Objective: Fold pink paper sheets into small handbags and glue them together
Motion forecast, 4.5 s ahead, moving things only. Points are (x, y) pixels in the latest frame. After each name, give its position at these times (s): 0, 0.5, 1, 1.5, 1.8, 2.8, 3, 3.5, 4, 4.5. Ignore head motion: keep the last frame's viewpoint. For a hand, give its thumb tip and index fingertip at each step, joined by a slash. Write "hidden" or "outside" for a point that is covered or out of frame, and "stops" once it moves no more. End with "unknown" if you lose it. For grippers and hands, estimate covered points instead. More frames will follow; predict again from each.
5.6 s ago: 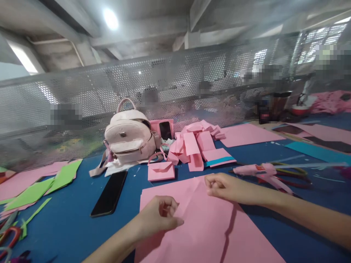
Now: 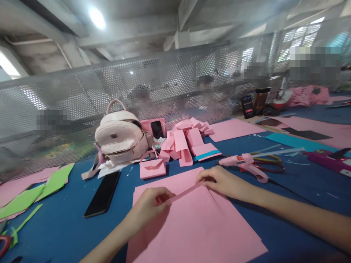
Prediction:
pink paper sheet: (184, 210) (188, 214) (189, 214) (179, 215) (174, 214) (180, 213) (171, 218) (159, 231) (188, 222) (190, 230)
left hand: (170, 201)/(176, 201) (185, 191)/(191, 193) (185, 190)/(185, 197) (210, 236)/(197, 205) (209, 235)/(197, 208) (167, 205)/(165, 205) (174, 214)/(163, 209) (172, 190)/(158, 200) (176, 206)/(155, 225) (149, 241)/outside
right hand: (205, 182)/(198, 187) (195, 188)/(191, 189) (194, 188)/(191, 194) (196, 192)/(187, 195) (197, 195)/(185, 195) (196, 197)/(196, 194) (185, 193)/(185, 193) (170, 188)/(175, 190) (184, 171)/(191, 173) (202, 174)/(211, 175)

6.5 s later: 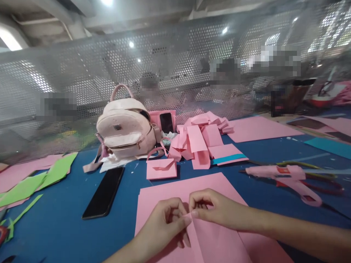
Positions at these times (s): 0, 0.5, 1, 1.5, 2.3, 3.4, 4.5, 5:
pink paper sheet: (215, 240) (215, 239) (212, 236) (210, 236) (201, 223) (200, 223) (200, 220) (201, 219)
left hand: (197, 213)/(187, 222) (196, 213)/(186, 224) (189, 208)/(178, 217) (189, 211)/(177, 219) (181, 201)/(169, 210) (180, 199)/(170, 207) (179, 201)/(175, 206) (182, 207)/(174, 211)
right hand: (192, 216)/(196, 218) (194, 216)/(199, 219) (191, 202)/(198, 205) (190, 199)/(199, 203) (189, 190)/(202, 193) (191, 193)/(202, 193) (192, 200)/(189, 197) (191, 198)/(196, 199)

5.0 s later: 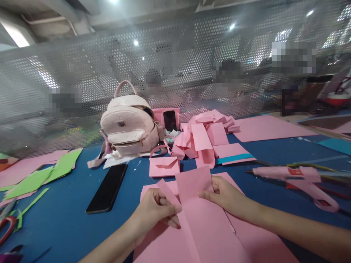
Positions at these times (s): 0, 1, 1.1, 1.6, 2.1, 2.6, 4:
pink paper sheet: (205, 219) (205, 216) (204, 216) (204, 213) (204, 212) (204, 211) (204, 199)
left hand: (186, 206)/(177, 210) (190, 212)/(173, 214) (190, 212)/(173, 214) (186, 202)/(174, 208) (187, 205)/(176, 209) (190, 210)/(181, 213) (193, 216)/(180, 217)
right hand: (196, 198)/(200, 199) (197, 201)/(190, 193) (196, 200)/(189, 193) (197, 200)/(190, 192) (197, 198)/(192, 193) (196, 194)/(192, 188) (197, 198)/(196, 194)

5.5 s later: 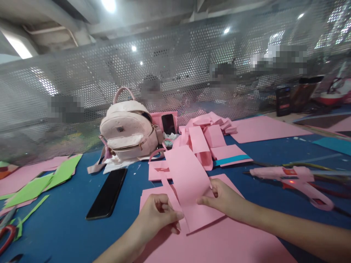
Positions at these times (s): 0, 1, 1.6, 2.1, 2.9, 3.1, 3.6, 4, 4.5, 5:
pink paper sheet: (195, 188) (196, 188) (196, 188) (222, 216) (195, 224) stops
narrow pink paper strip: (173, 199) (172, 196) (163, 200) (133, 197) (151, 233) (185, 254) (200, 220) (200, 227) (202, 253) (203, 233)
left hand: (188, 211)/(176, 216) (193, 215)/(184, 222) (183, 212)/(180, 233) (152, 206)/(155, 197) (180, 251)/outside (202, 262)/outside (181, 239)/(178, 201) outside/(185, 232) (179, 234)/(180, 251) (199, 242)/(198, 217)
right hand: (194, 202)/(190, 197) (194, 196)/(197, 192) (198, 194)/(205, 195) (250, 239)/(234, 217) (191, 230)/(168, 212) (186, 243)/(187, 247) (216, 210)/(214, 214) (227, 234)/(216, 228) (220, 233)/(233, 245) (203, 214)/(226, 220)

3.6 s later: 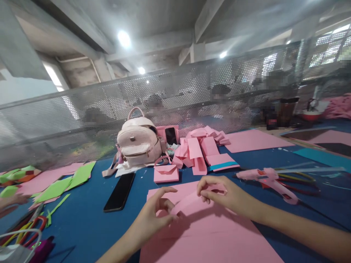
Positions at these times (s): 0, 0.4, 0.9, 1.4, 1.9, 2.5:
narrow pink paper strip: (191, 201) (191, 207) (192, 222) (194, 214) (194, 217) (196, 217)
left hand: (177, 215)/(176, 191) (177, 226)/(181, 208) (176, 208)/(177, 222) (191, 220)/(191, 204) (186, 218)/(189, 214) (185, 219)/(197, 222)
right hand: (201, 192)/(200, 196) (211, 212)/(203, 210) (204, 208)/(214, 220) (195, 201)/(211, 205) (194, 210)/(205, 215) (194, 209)/(200, 214)

